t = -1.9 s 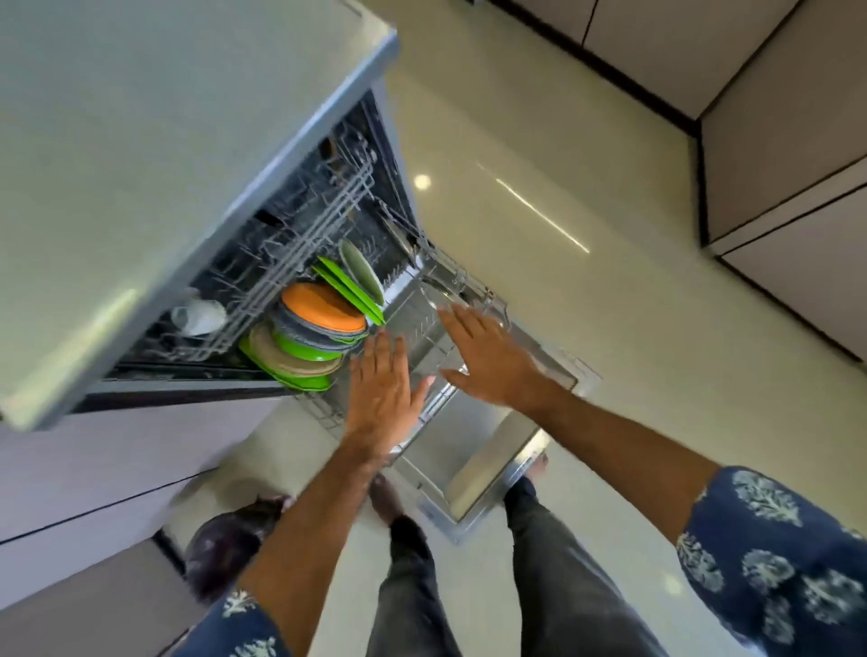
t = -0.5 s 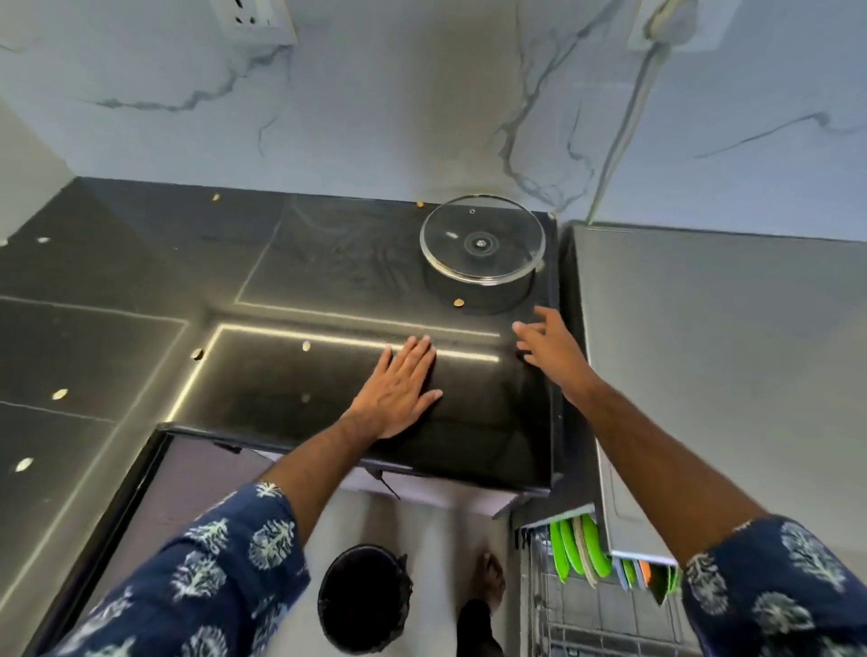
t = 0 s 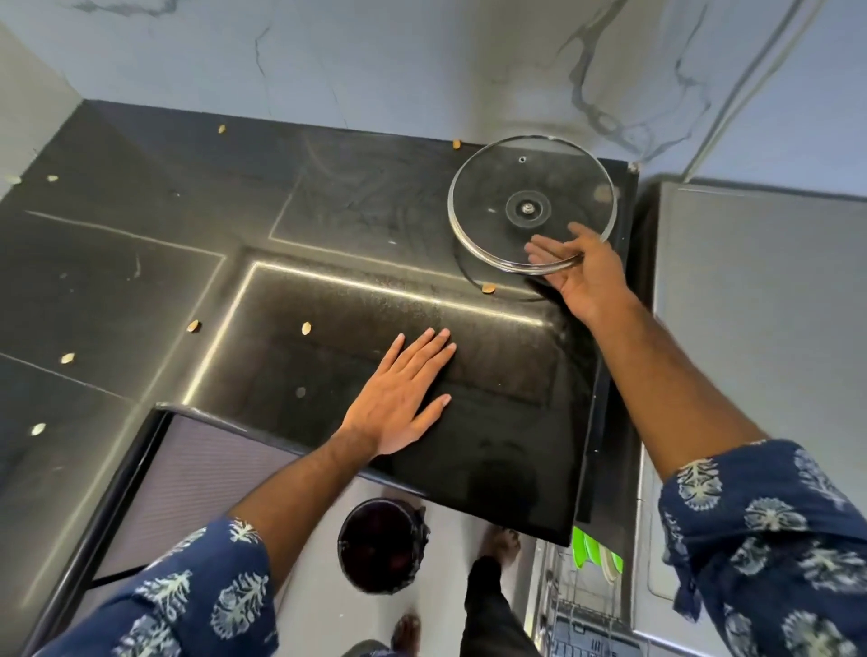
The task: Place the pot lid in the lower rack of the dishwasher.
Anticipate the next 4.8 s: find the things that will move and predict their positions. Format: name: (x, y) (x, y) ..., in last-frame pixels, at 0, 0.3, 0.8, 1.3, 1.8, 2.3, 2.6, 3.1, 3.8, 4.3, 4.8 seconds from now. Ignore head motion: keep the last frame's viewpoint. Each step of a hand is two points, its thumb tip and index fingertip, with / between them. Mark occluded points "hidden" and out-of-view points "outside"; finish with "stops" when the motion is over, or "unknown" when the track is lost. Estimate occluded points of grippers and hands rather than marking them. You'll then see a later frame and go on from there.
large glass pot lid: (531, 205) (545, 236) outside outside outside outside outside outside outside outside outside
left hand: (446, 392)/(447, 343) (441, 389)/(446, 343) (458, 519)/(486, 497) outside outside outside outside/(699, 650) outside/(711, 645) outside/(716, 652) outside/(714, 654) outside
right hand: (561, 248)/(560, 232) (573, 306)/(577, 264) outside outside outside outside outside outside outside outside outside

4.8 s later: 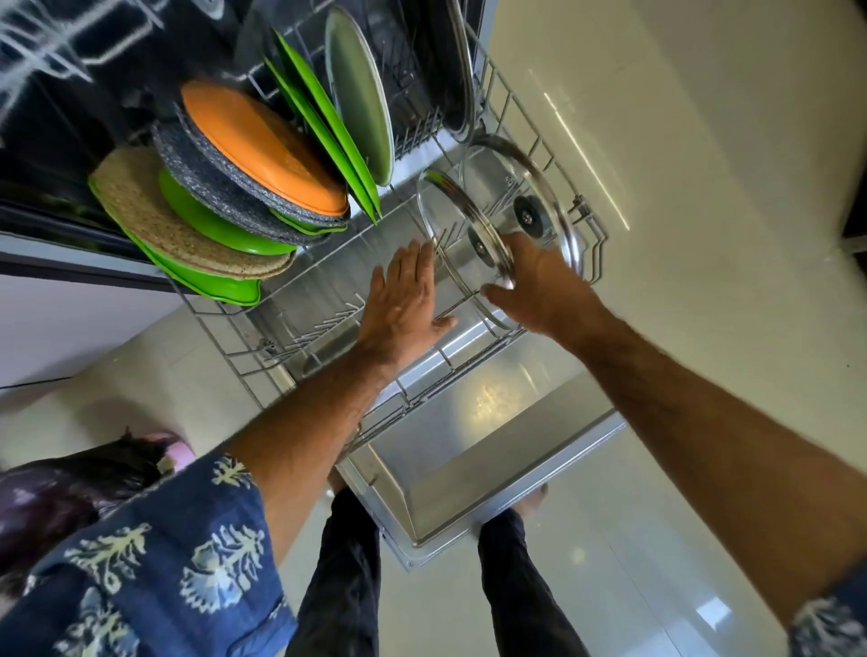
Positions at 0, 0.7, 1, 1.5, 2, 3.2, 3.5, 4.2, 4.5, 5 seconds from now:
small glass pot lid: hidden hidden hidden hidden hidden hidden hidden hidden outside (406, 304)
left hand: (458, 316)/(422, 239) outside unknown

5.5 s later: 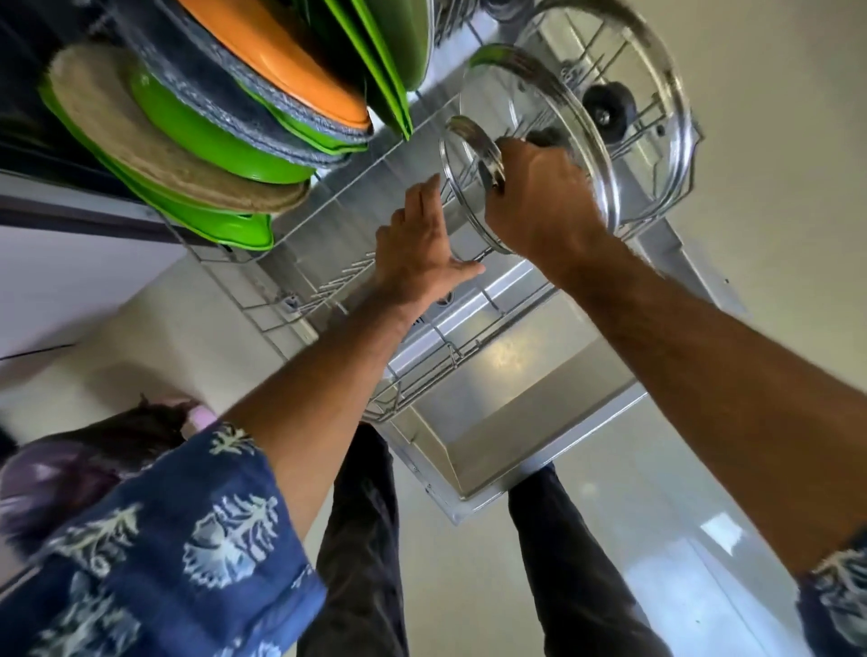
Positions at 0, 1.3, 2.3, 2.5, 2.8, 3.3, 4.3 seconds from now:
small glass pot lid: (481, 184) (499, 200) (473, 210) stops
left hand: (485, 268)/(431, 177) (484, 267)/(436, 187) (476, 283)/(434, 189) (460, 314)/(431, 227) (483, 475)/(416, 355) unknown
right hand: (505, 177)/(500, 163) (532, 223)/(519, 166) (488, 233)/(492, 180) (509, 285)/(517, 197) (571, 465)/(559, 318) unknown

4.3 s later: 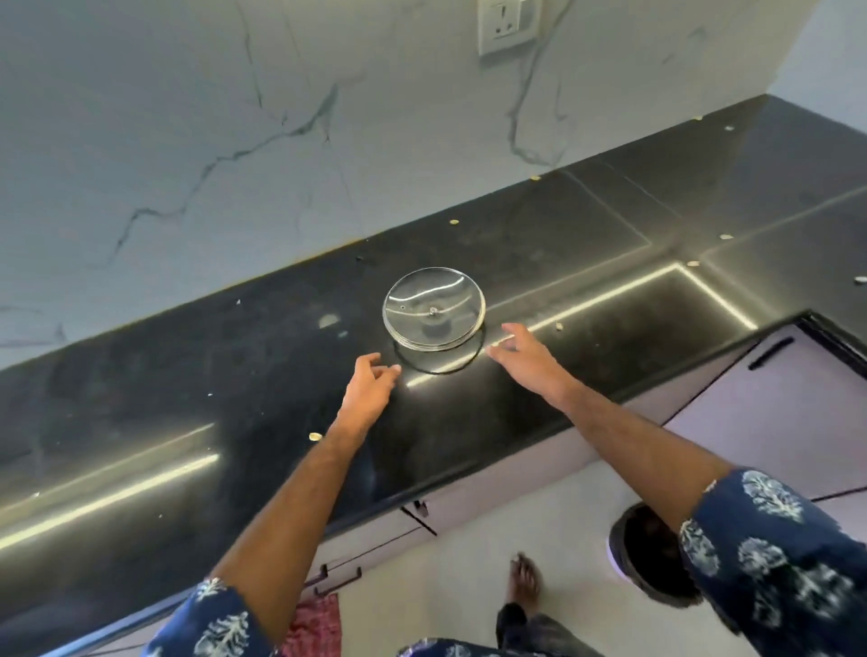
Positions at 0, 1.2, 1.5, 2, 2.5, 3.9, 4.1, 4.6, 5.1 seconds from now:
medium glass pot lid: (433, 309) outside outside outside outside outside stops
left hand: (397, 368)/(379, 358) (840, 572)/(853, 604) outside outside outside outside outside outside outside
right hand: (485, 349)/(500, 329) outside outside outside outside outside outside outside outside

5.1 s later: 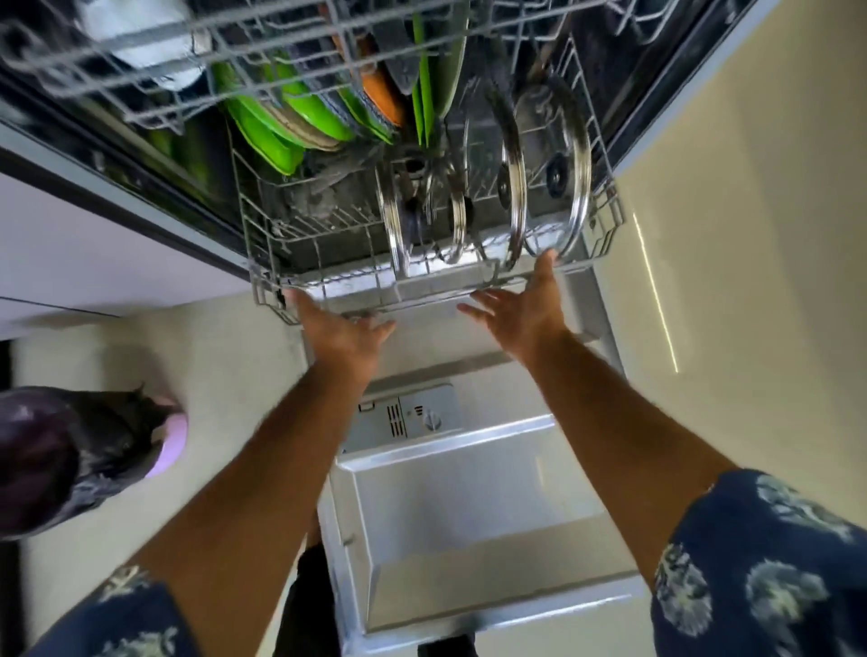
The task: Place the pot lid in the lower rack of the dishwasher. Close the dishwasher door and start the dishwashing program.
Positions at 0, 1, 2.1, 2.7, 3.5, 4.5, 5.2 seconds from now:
stainless steel dishwasher door: (467, 440) (467, 440) (475, 400) (501, 434) (450, 100) (425, 100) (465, 102)
left hand: (292, 283)/(334, 304) (315, 319)/(351, 320) (359, 647)/(391, 617) outside unknown
right hand: (546, 251)/(522, 270) (501, 325)/(500, 315) (586, 596)/(543, 578) outside unknown

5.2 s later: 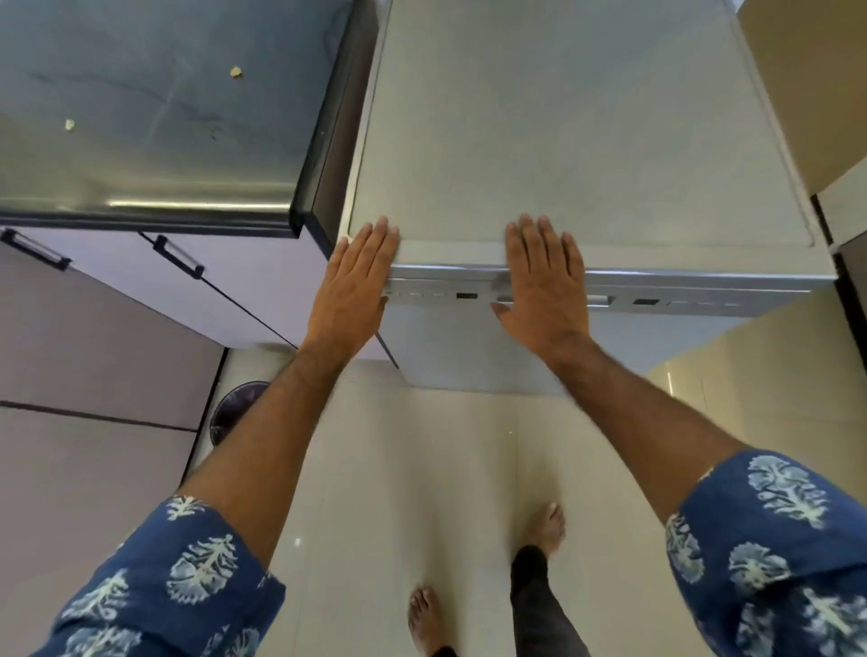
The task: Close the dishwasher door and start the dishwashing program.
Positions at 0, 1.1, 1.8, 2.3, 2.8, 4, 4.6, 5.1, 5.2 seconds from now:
left hand: (378, 288)/(386, 227) (397, 300)/(389, 251) (398, 301)/(389, 256) (409, 288)/(384, 255) (409, 285)/(383, 254) (406, 282)/(383, 256) (405, 292)/(382, 254) (409, 334)/(383, 267) (400, 349)/(372, 275)
right hand: (499, 305)/(517, 225) (471, 306)/(513, 250) (503, 296)/(513, 256) (505, 286)/(517, 254) (504, 283)/(518, 250) (504, 283)/(518, 251) (503, 297)/(516, 253) (505, 327)/(519, 262) (512, 340)/(525, 270)

